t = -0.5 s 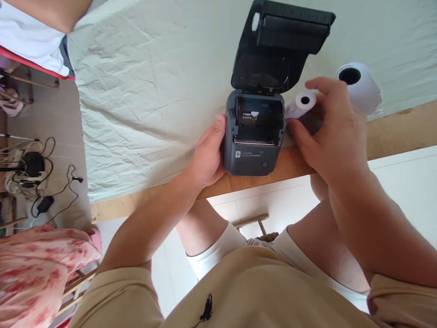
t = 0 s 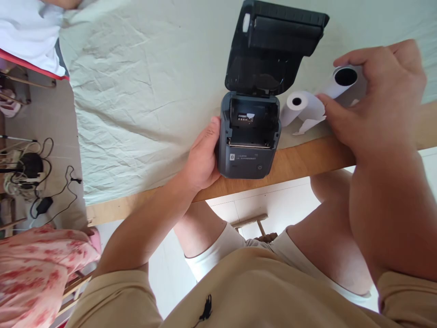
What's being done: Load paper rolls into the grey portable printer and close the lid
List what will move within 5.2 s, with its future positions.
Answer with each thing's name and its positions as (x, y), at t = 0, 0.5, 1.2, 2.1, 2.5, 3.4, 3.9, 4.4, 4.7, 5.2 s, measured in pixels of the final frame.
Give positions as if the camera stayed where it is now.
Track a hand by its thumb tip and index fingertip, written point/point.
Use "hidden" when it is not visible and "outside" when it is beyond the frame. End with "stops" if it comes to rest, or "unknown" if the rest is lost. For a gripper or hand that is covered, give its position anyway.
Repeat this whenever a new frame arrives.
thin paper roll with wide black core: (339, 84) (312, 100) (247, 140) (252, 162) (254, 165) (253, 132) (253, 130) (397, 58) (378, 64) (377, 70)
left hand: (216, 102)/(242, 118) (212, 112)/(238, 121) (221, 107)/(235, 102) (256, 148)/(233, 102) (245, 123)/(246, 117) (219, 110)/(241, 128) (217, 106)/(238, 133) (218, 111)/(245, 126) (216, 106)/(247, 122) (219, 106)/(242, 127)

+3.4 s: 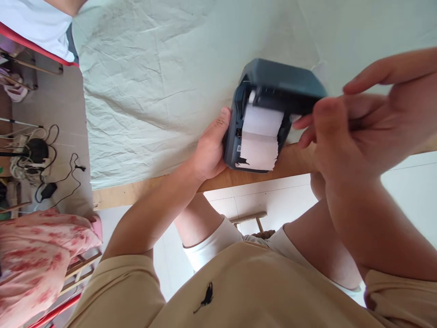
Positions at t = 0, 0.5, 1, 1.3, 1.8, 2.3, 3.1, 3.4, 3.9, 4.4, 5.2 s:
thick paper roll with small core: (305, 100) (305, 100) (305, 100) (305, 100) (305, 100) (305, 100) (310, 101) (310, 99) (308, 98) (352, 71) (261, 130)
thin paper roll with wide black core: (262, 125) (262, 122) (414, 56) (394, 62) (392, 69) stops
left hand: (229, 101)/(250, 120) (228, 96)/(247, 125) (228, 102)/(255, 118) (227, 96)/(256, 115) (230, 97)/(251, 119) (230, 100)/(251, 118) (230, 104)/(252, 115) (224, 101)/(255, 110) (225, 98)/(255, 116) (236, 95)/(259, 115) (262, 137)/(250, 108)
right hand: (304, 102)/(311, 102) (264, 133)/(269, 124) (369, 56)/(399, 61) (348, 72)/(395, 47) (342, 89)/(372, 52) (361, 101)/(386, 61) (292, 122)/(290, 96) (290, 121)/(292, 89) (294, 121)/(294, 80) (330, 110)/(355, 59) (276, 141)/(276, 137)

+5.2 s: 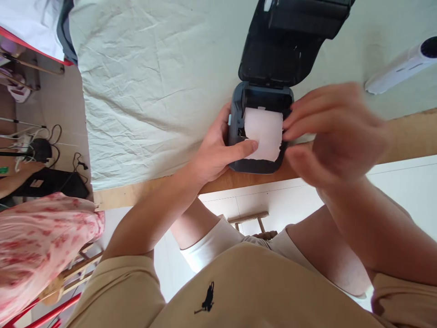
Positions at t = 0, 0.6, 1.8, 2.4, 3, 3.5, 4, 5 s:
grey portable printer: (262, 126) (262, 124) (261, 121) (263, 119) (255, 128) (256, 135) (251, 132) (249, 132)
thick paper roll with small core: (264, 131) (263, 148) (262, 151) (264, 144) (259, 131) (266, 134) (342, 77) (316, 82)
thin paper roll with wide black core: (403, 67) (403, 67) (403, 67) (403, 67) (403, 67) (403, 67) (403, 67) (372, 70)
left hand: (265, 138)/(251, 107) (260, 144)/(244, 91) (254, 124)/(257, 115) (221, 91)/(245, 111) (218, 103)/(241, 117) (226, 109)/(243, 121) (213, 110)/(234, 118) (207, 110)/(228, 122)
right hand: (280, 143)/(280, 139) (272, 123)/(276, 79) (272, 123)/(269, 77) (267, 123)/(270, 75) (302, 80)/(311, 93) (276, 135)/(257, 122) (290, 96)/(308, 86) (347, 95)/(367, 43)

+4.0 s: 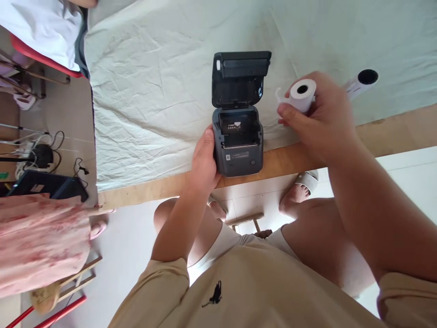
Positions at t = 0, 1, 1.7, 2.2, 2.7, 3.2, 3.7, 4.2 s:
thick paper roll with small core: (299, 98) (282, 102) stops
thin paper roll with wide black core: (359, 84) (335, 88) (247, 118) (240, 127) (241, 137) (240, 143) (244, 161) (245, 163)
left hand: (206, 121)/(223, 127) (201, 121)/(218, 130) (208, 123)/(222, 128) (208, 120)/(224, 127) (213, 119)/(226, 128) (242, 142)/(231, 127) (233, 139)/(229, 127) (235, 134)/(233, 129)
right hand: (268, 110)/(283, 101) (319, 108)/(329, 67) (251, 117)/(236, 122) (245, 126)/(235, 130) (263, 130)/(242, 136) (272, 108)/(257, 70) (251, 139)/(277, 150) (247, 148)/(279, 147)

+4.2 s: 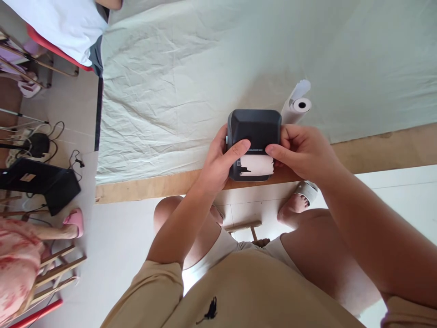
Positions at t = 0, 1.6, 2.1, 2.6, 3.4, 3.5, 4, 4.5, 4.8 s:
thick paper roll with small core: (296, 109) (296, 109) (296, 109) (296, 109) (289, 120) (291, 119) (296, 120) (297, 116) (310, 103)
thin paper roll with wide black core: (256, 165) (255, 132) (265, 128) (367, 91) (349, 97) stops
left hand: (251, 133)/(246, 130) (225, 116)/(238, 135) (226, 113)/(239, 136) (227, 118)/(230, 132) (227, 120)/(233, 133) (227, 119)/(232, 133) (225, 117)/(232, 132) (222, 118)/(232, 133) (224, 114)/(241, 131)
right hand: (258, 150)/(291, 151) (265, 122)/(271, 127) (271, 137)/(275, 117) (330, 102)/(343, 91) (283, 133)/(278, 114) (284, 133)/(281, 113) (286, 132)/(284, 105) (287, 129)/(290, 95) (289, 126)/(311, 91)

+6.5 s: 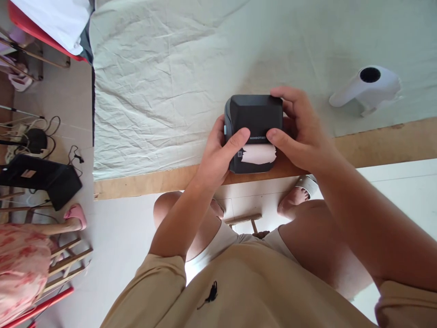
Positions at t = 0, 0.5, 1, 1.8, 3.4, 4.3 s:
thick paper roll with small core: (259, 154) (261, 152) (256, 149) (267, 124) (301, 105) (301, 105)
thin paper roll with wide black core: (356, 87) (356, 87) (356, 87) (356, 87) (378, 60) (254, 138)
left hand: (254, 120)/(244, 116) (235, 108)/(248, 115) (220, 106)/(240, 123) (228, 106)/(243, 129) (226, 109)/(238, 124) (261, 139)/(242, 119)
right hand: (262, 135)/(261, 98) (264, 135)/(264, 94) (267, 133)/(277, 103) (275, 125)/(265, 92) (315, 105)/(368, 32) (283, 112)/(285, 73)

